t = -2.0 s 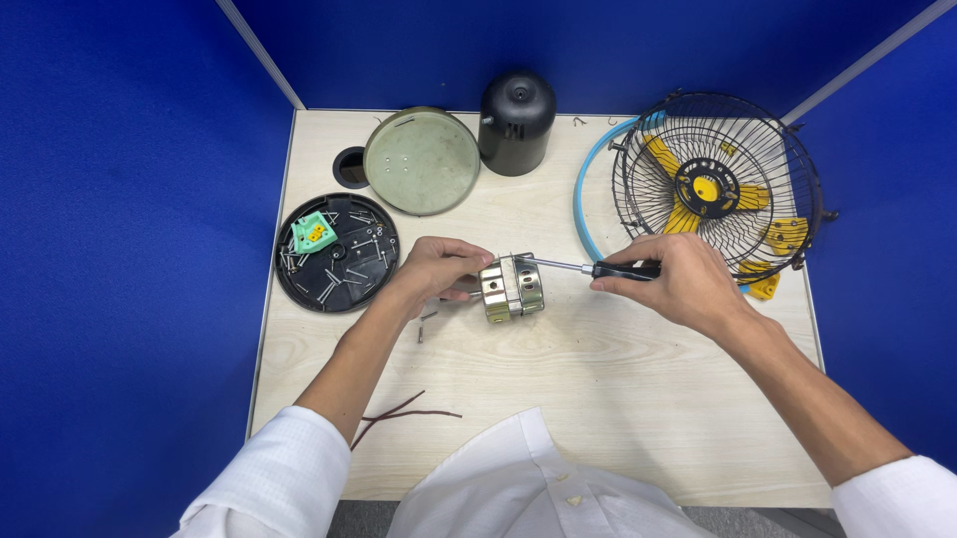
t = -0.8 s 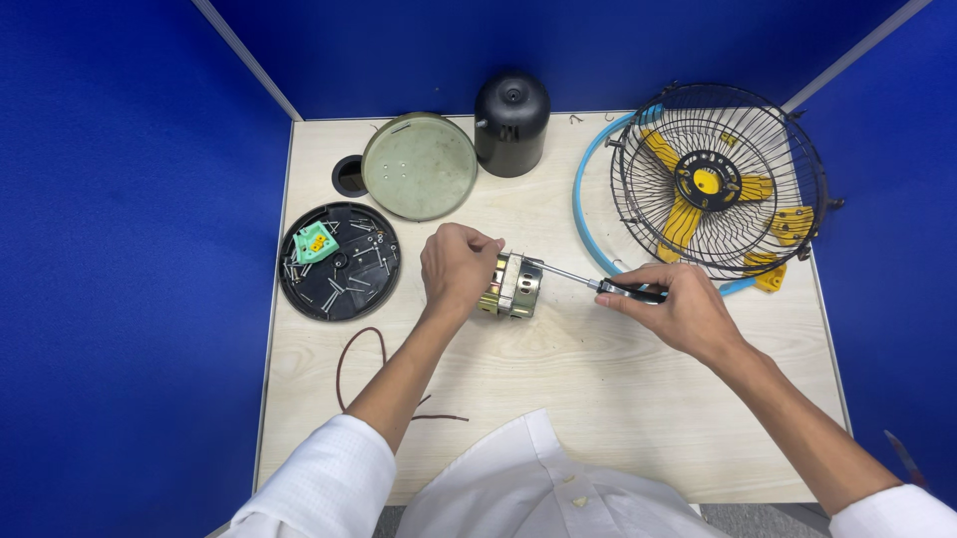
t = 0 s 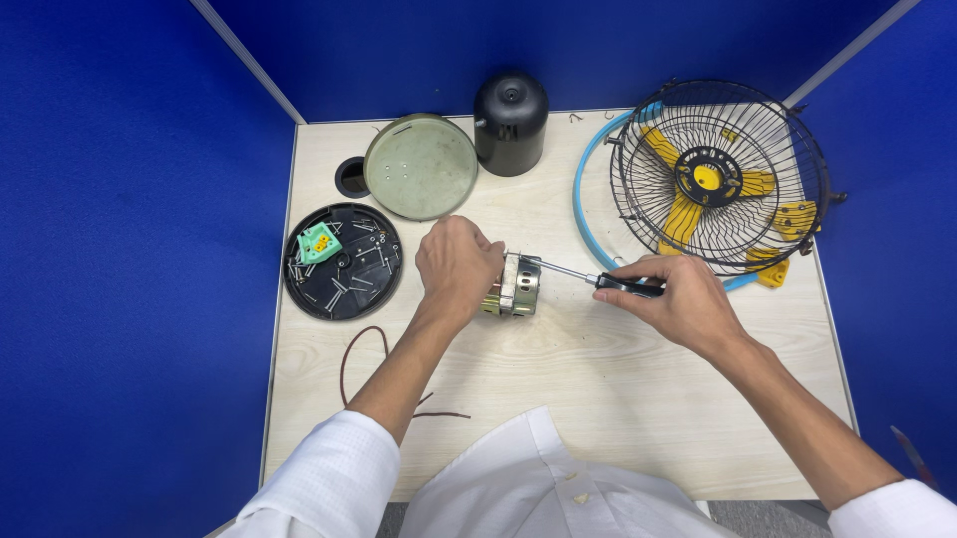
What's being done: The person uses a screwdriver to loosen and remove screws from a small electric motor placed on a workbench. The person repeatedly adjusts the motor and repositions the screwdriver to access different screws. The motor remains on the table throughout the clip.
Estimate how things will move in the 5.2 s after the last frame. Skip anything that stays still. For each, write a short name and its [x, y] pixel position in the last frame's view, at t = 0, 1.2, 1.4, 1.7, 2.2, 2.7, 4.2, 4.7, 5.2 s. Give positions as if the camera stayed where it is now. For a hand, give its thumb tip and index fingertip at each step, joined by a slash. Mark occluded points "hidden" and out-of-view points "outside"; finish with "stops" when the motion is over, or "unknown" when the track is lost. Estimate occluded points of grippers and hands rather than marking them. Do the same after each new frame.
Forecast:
left hand: [501, 249]/[484, 261] [489, 261]/[493, 258] [491, 256]/[489, 260] [487, 259]/[492, 257] [494, 256]/[479, 264] [495, 258]/[490, 261] [492, 266]/[492, 262] [497, 262]/[493, 262] [513, 261]/[462, 254]

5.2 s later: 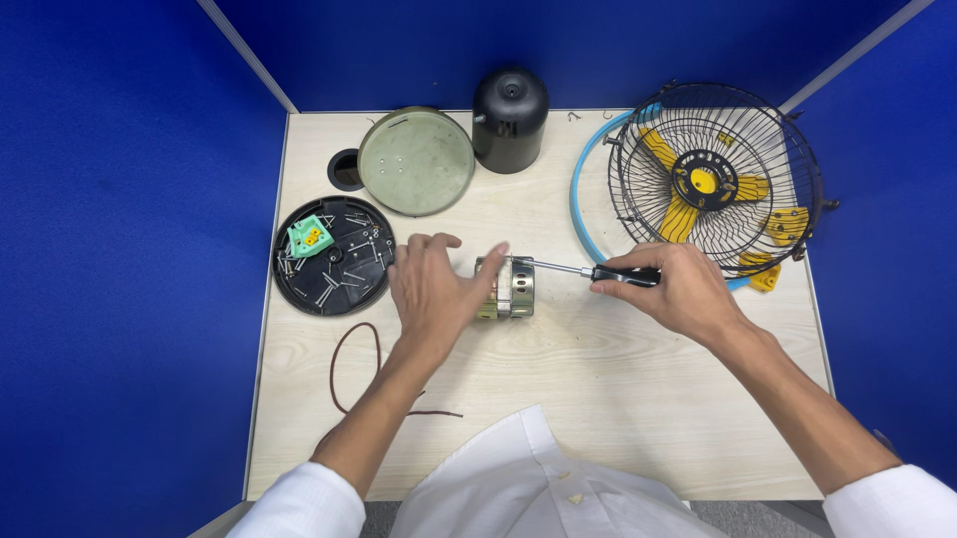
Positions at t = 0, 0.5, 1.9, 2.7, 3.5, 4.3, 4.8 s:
left hand: [509, 258]/[458, 250] [526, 315]/[477, 261] [519, 311]/[484, 249] [524, 304]/[484, 246] [522, 294]/[486, 257] stops
right hand: [601, 296]/[614, 275] [600, 291]/[612, 277] [600, 290]/[611, 286] [593, 292]/[605, 281] [589, 302]/[604, 286] [585, 293]/[595, 290] [587, 305]/[606, 290]

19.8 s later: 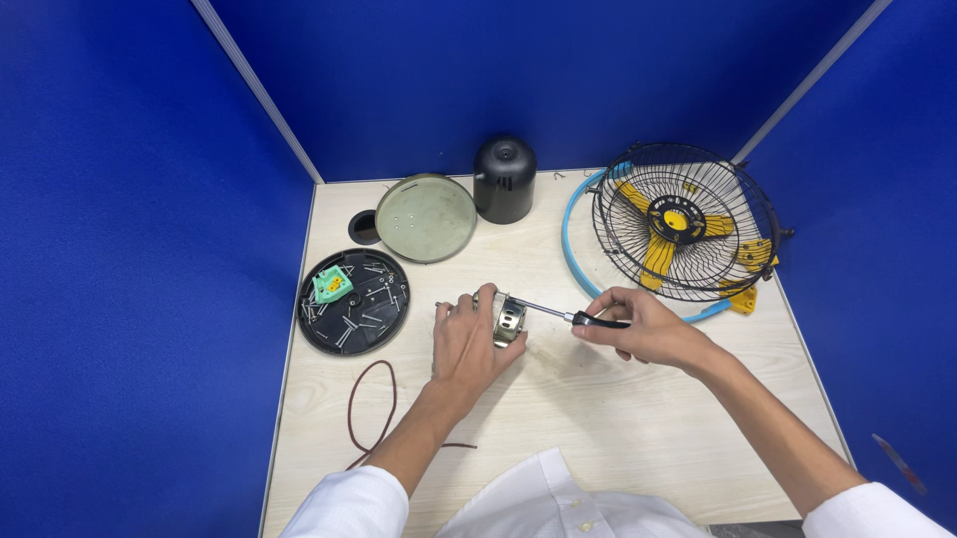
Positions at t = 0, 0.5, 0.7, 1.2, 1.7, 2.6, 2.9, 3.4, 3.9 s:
small metal electric motor: [505, 318] [506, 322] [506, 324] [508, 322] [502, 322] [486, 313] [495, 310] [501, 321] [501, 321]
black-handled screwdriver: [574, 317] [578, 321] [579, 321] [581, 327] [577, 340] [575, 366] [578, 357] [577, 338] [570, 343]
left hand: [520, 339]/[491, 292] [520, 346]/[491, 298] [518, 344]/[491, 299] [520, 340]/[494, 299] [520, 341]/[484, 293] [513, 326]/[470, 314] [525, 325]/[477, 315] [470, 338]/[454, 332] [435, 375]/[422, 364]
right hand: [579, 337]/[594, 325] [585, 338]/[591, 327] [588, 336]/[594, 329] [590, 319]/[591, 343] [570, 344]/[588, 369] [563, 396]/[589, 395] [566, 384]/[590, 388] [551, 367]/[584, 375] [547, 375]/[577, 378]

